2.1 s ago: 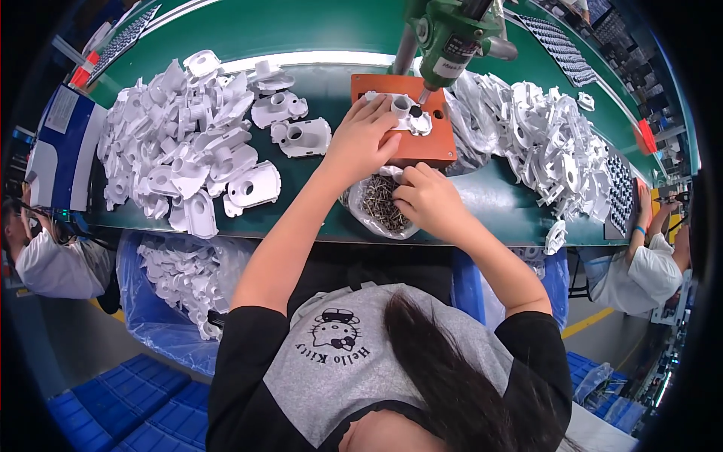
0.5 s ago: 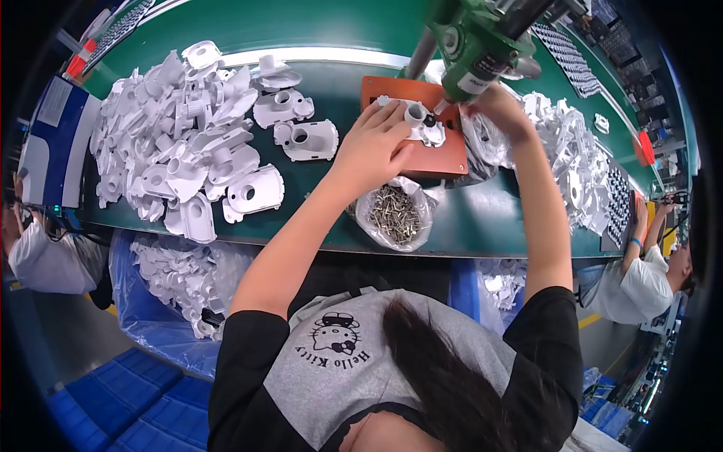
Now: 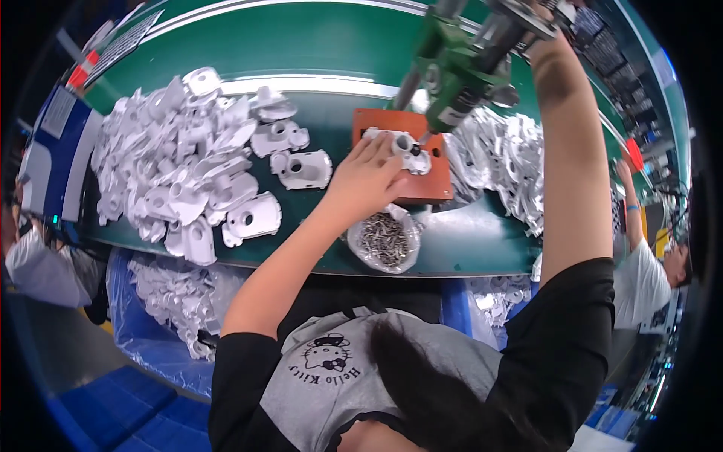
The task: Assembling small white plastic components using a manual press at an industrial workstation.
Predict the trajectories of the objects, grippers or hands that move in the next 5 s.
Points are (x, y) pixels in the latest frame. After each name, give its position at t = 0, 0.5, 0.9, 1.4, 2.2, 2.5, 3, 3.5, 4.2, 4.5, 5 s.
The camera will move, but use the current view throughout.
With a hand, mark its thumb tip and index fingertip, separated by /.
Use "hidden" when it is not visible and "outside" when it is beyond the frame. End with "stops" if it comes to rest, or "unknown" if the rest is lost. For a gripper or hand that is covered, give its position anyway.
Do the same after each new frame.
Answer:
white plastic housing assembly: (402, 150) (404, 155) (404, 151) (367, 101) hidden hidden hidden hidden hidden hidden (531, 71)
white plastic housing with tube socket: (303, 169) (303, 169) (303, 169) (303, 169) (314, 171) (318, 168) (360, 213) (366, 226) (361, 218) (371, 216) (370, 211)
white plastic cover plate: (545, 266) (545, 266) (545, 266) (545, 266) (553, 269) (539, 242) (397, 239) (400, 242) (396, 242) (412, 230) (396, 224)
metal press lever: (529, 23) (521, 185) (540, 74) (512, 64) stops
left hand: (401, 180)/(393, 161) (399, 182)/(391, 162) (393, 171)/(387, 133) (368, 95)/(349, 88) (306, 166)/(311, 158) (316, 153)/(312, 151) (363, 193)/(387, 196) (380, 206)/(394, 206) (366, 193)/(395, 203) (369, 187)/(398, 199) (368, 186)/(388, 193)
right hand: outside (520, 318)/(512, 308) (602, 22)/(592, 2) (487, 255)/(483, 249) (552, 277)/(564, 268) (540, 258)/(546, 251) (384, 273)/(401, 238) (391, 276)/(394, 240) (385, 273)/(389, 245) (404, 260)/(408, 229) (392, 260)/(395, 234)

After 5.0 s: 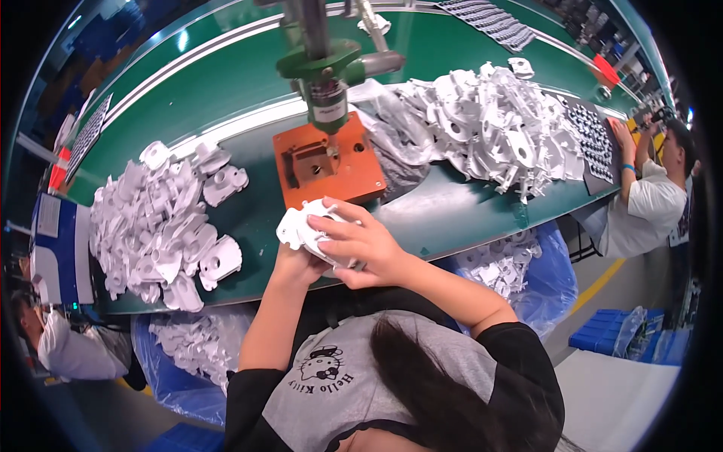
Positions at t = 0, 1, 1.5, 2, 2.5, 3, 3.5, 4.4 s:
white plastic housing with tube socket: (300, 227) (298, 190) (323, 154) (328, 156) (334, 155) (332, 155) (333, 154) (337, 150)
white plastic cover plate: (328, 232) (314, 202) hidden hidden hidden hidden hidden hidden
small black plastic cap: hidden hidden (407, 140) (408, 127) (351, 147) (335, 153) stops
left hand: (296, 204)/(320, 203) (310, 217)/(290, 203) (309, 178)/(311, 169) (336, 184)/(322, 167) (352, 198)/(323, 171) (346, 186)/(324, 161) (343, 181)/(323, 154) (342, 184)/(329, 164)
right hand: (335, 267)/(320, 242) (328, 255)/(320, 205) (405, 144)/(403, 136) (412, 129)/(407, 110) (350, 146)/(353, 141) (355, 184)/(352, 174) (332, 239)/(332, 233) (355, 134)/(357, 134)

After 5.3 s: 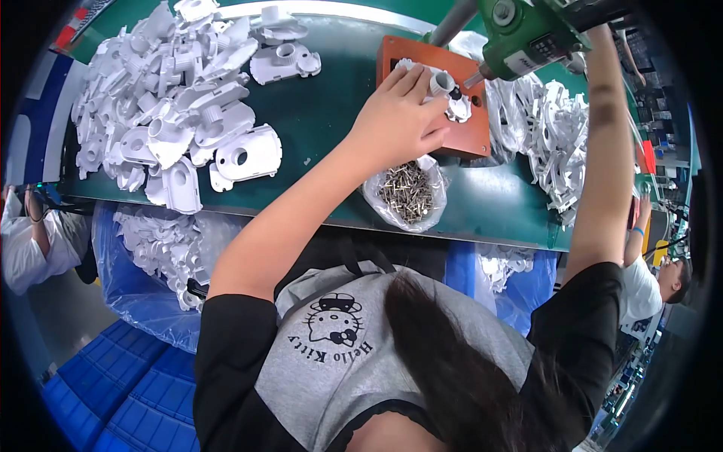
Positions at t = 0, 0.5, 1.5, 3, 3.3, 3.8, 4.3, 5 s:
white plastic housing with tube socket: (442, 90) (501, 118) (483, 106) outside outside outside outside hidden
white plastic housing with tube socket: (280, 26) (280, 26) (280, 26) (348, 3) (359, 0) (455, 103) (429, 242) (412, 128)
white plastic cover plate: hidden hidden hidden (605, 294) (602, 297) (593, 272) (473, 221) (462, 148)
small black plastic cap: (455, 94) (455, 94) (508, 121) hidden hidden hidden hidden hidden
left hand: (469, 162)/(475, 131) (494, 171)/(504, 141) (482, 126)/(504, 77) (363, 13)/outside (366, 0)/outside (434, 134)/(428, 59) (421, 261)/(430, 219) (424, 164)/(395, 96)

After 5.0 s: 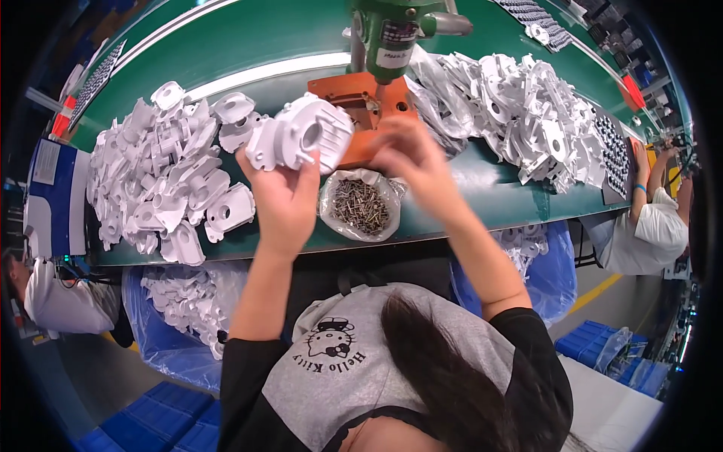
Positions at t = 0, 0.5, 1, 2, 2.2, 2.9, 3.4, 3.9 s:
white plastic housing with tube socket: (291, 138) (355, 108) (363, 108) (359, 112) stops
small black plastic cap: hidden hidden (437, 83) (386, 103) (383, 104) (378, 108) stops
left hand: (309, 154)/(272, 124) (345, 122)/(350, 108) (355, 125)/(357, 117) (358, 136)/(361, 121) stops
right hand: (386, 148)/(385, 118) (433, 97)/(429, 93) (436, 85)/(432, 79) (391, 103)/(390, 94) (389, 103)/(389, 95) (388, 175)/(380, 167) (352, 205)/(351, 200) (398, 99)/(400, 96)

